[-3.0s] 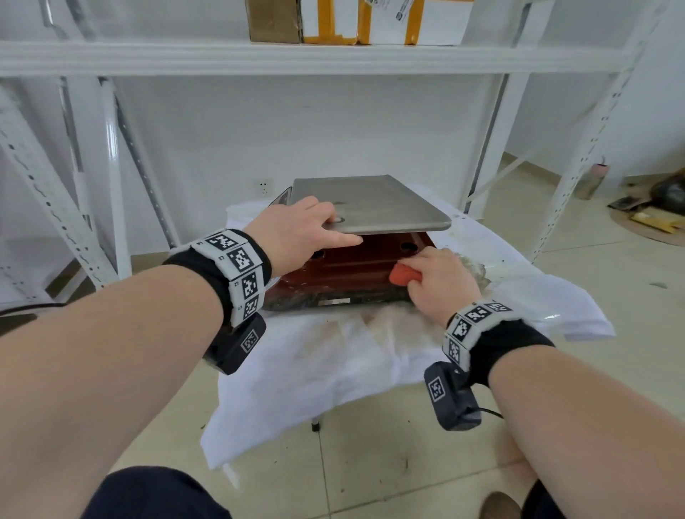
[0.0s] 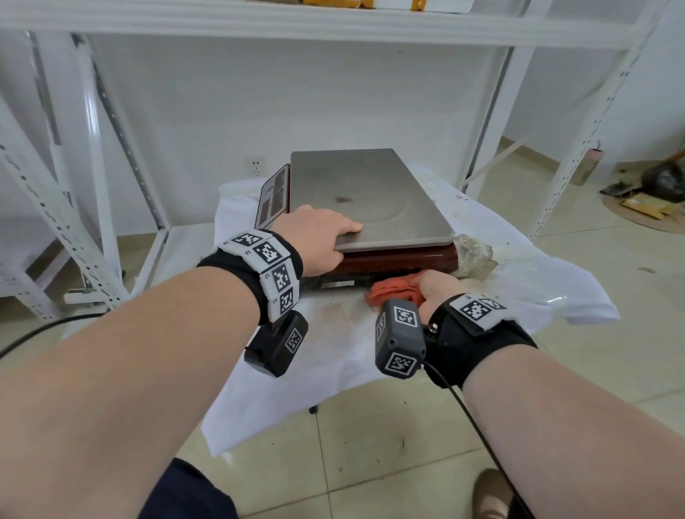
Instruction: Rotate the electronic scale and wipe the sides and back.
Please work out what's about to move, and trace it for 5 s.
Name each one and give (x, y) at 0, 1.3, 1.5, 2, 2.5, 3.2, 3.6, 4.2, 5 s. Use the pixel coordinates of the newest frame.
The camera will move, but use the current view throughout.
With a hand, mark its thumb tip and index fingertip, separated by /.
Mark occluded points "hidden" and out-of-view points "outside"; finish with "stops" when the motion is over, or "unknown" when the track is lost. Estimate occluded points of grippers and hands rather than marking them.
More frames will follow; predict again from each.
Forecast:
red cleaning cloth: (394, 290) (429, 267) (403, 277) (406, 276) (406, 281) (444, 270) (451, 269) (426, 273) (427, 278)
right hand: (416, 274)/(394, 280) (427, 263)/(423, 255) (404, 264)/(404, 263) (412, 263)/(410, 264) (415, 266)/(414, 265) (466, 261)/(458, 252) (460, 257)/(458, 239) (425, 276)/(418, 264) (439, 263)/(436, 265)

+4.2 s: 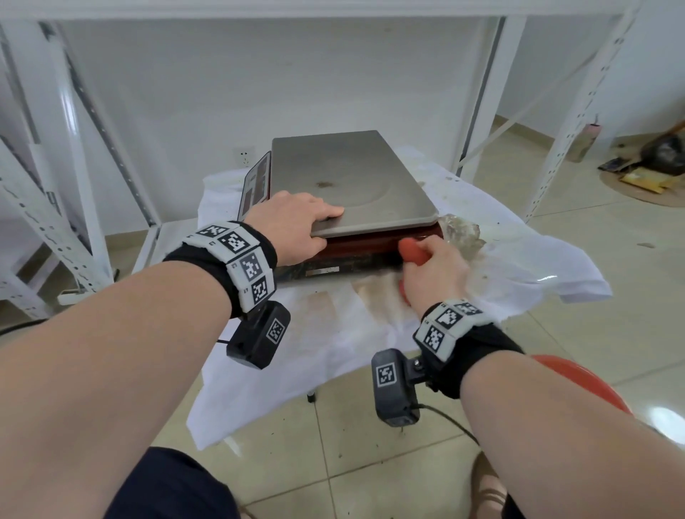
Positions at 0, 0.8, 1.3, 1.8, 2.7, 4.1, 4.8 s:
red cleaning cloth: (412, 257) (413, 262) (372, 270) (316, 263) (251, 286) (273, 280) (298, 270)
left hand: (326, 233)/(343, 205) (326, 232)/(344, 201) (321, 235)/(337, 197) (322, 271)/(329, 241) (225, 276)/(217, 274) (255, 277)/(238, 267) (290, 265)/(300, 253)
right hand: (411, 260)/(404, 248) (424, 247)/(421, 248) (375, 256)/(366, 247) (315, 236)/(313, 226) (345, 213)/(347, 211) (350, 216)/(348, 211) (350, 217)/(347, 211)

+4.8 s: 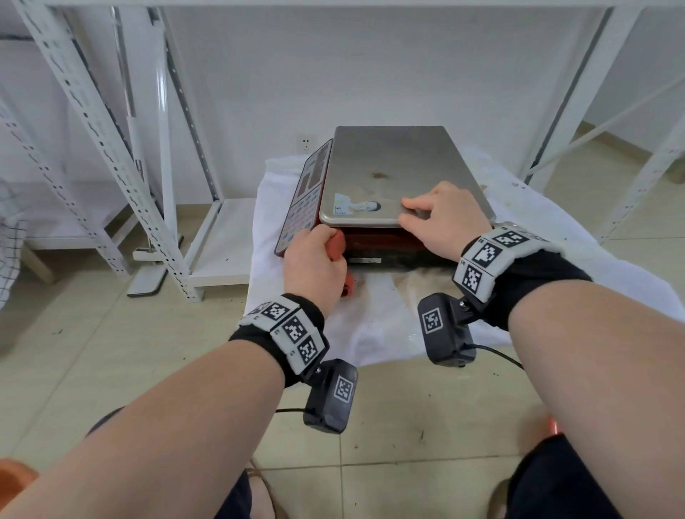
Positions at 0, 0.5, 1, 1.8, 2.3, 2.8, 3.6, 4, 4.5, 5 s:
red cleaning cloth: (340, 257) (335, 252) (355, 260) (363, 256) (371, 251) (386, 252) (412, 255) (424, 263) (375, 269) (328, 274)
left hand: (334, 251)/(345, 241) (328, 247)/(339, 246) (355, 258)/(360, 256) (349, 268)/(366, 256) (351, 271)/(371, 250) (360, 276)/(384, 251) (394, 257)/(402, 264) (412, 268)/(409, 267) (365, 264)/(359, 259) (323, 267)/(312, 267)
right hand: (400, 211)/(398, 205) (403, 210)/(407, 213) (400, 213)/(398, 210) (399, 216)/(395, 204) (424, 210)/(419, 189) (432, 218)/(426, 202) stops

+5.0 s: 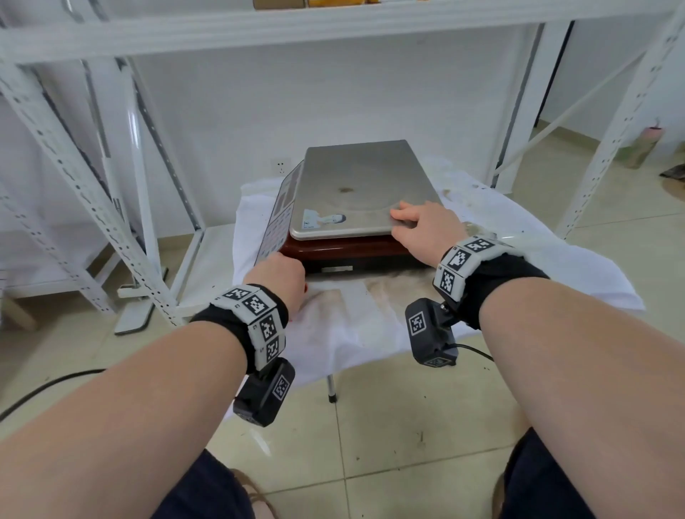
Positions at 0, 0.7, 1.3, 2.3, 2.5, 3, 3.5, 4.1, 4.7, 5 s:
red cleaning cloth: (305, 287) (278, 275) (288, 282) (354, 293) (359, 293) (363, 263) (320, 269) (242, 287) (269, 265) (294, 245)
left hand: (299, 281)/(289, 283) (272, 269)/(280, 243) (289, 283)/(275, 245) (325, 261)/(319, 269) (307, 258)/(308, 262) (351, 298)/(361, 275) (320, 266)/(331, 246) (241, 283)/(254, 280) (261, 271)/(265, 256) (279, 264)/(279, 235)
right hand: (397, 225)/(386, 212) (362, 215)/(356, 217) (304, 268)/(306, 267) (378, 290)/(355, 274) (398, 291)/(363, 274) (388, 268)/(367, 243) (331, 263)/(325, 248) (348, 240)/(351, 235) (377, 230)/(378, 218) (377, 230)/(379, 214)

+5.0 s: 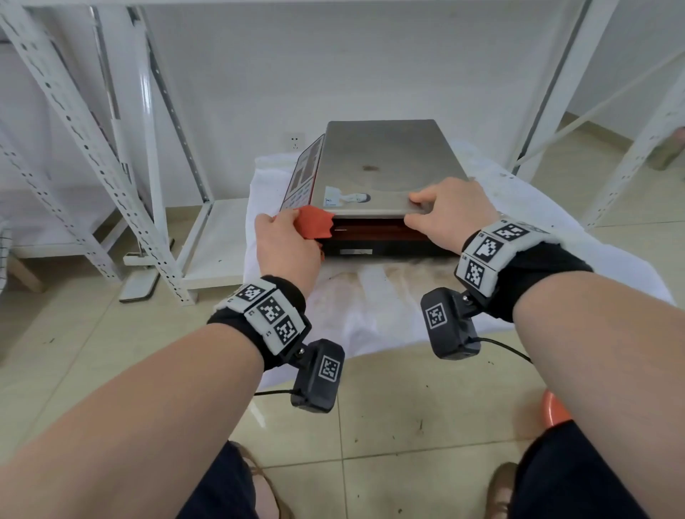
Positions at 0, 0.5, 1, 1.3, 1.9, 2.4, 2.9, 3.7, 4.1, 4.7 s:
red cleaning cloth: (314, 224) (322, 224) (343, 223) (433, 229) (474, 265) (326, 262) (446, 275) (465, 276) (523, 314) (512, 286)
left hand: (297, 242)/(298, 212) (305, 238)/(309, 223) (333, 242)/(335, 237) (407, 240)/(411, 235) (458, 260)/(456, 250) (322, 253)/(302, 266) (431, 274)/(426, 270) (438, 278)/(451, 278) (505, 298)/(525, 302) (475, 261)/(500, 256)
right hand: (404, 214)/(405, 197) (450, 218)/(433, 194) (476, 215)/(458, 191) (491, 222)/(469, 195) (503, 239)/(480, 216) (468, 238)/(447, 214) (503, 254)/(479, 235) (548, 265)/(518, 248) (557, 278)/(531, 263) (499, 264)/(499, 261)

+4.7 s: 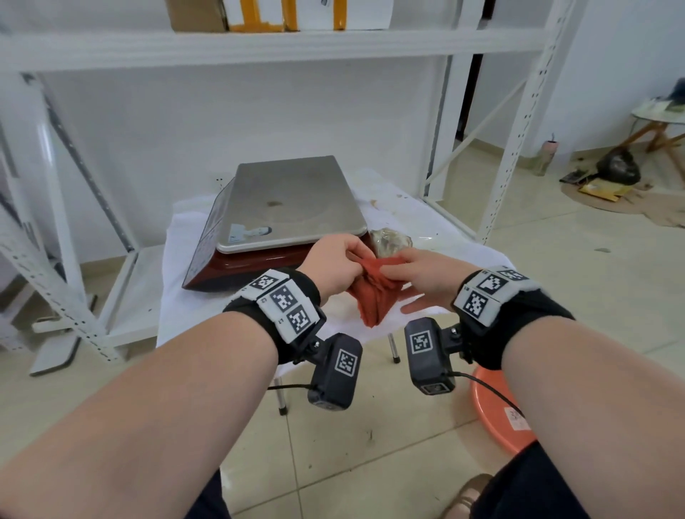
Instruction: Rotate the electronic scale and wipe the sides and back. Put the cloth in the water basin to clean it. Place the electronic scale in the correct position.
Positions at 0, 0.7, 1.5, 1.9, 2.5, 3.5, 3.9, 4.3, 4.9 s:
red cleaning cloth: (376, 287) (454, 296) (528, 308) (548, 335) (538, 388) (524, 412) hidden hidden hidden
dark red electronic scale: (280, 224) (280, 224) (280, 224) (280, 224) (280, 224) (280, 224) (280, 224) (290, 221) (316, 213)
steel weighing pan: (290, 201) (290, 201) (290, 201) (290, 201) (290, 201) (290, 201) (290, 201) (292, 200) (322, 181)
left hand: (359, 272)/(373, 264) (439, 286)/(449, 280) (521, 297)/(523, 290) (530, 317)/(538, 309) (516, 364)/(522, 366) (414, 285)/(425, 280) (213, 234)/(221, 232) (205, 237)/(203, 249) (233, 209)/(234, 220)
right hand: (377, 271)/(380, 268) (453, 289)/(470, 276) (533, 309)/(532, 282) (546, 334)/(553, 322) (548, 382)/(552, 383) (460, 261)/(458, 268) (317, 239)/(329, 248) (287, 214)/(309, 251) (345, 164)/(347, 198)

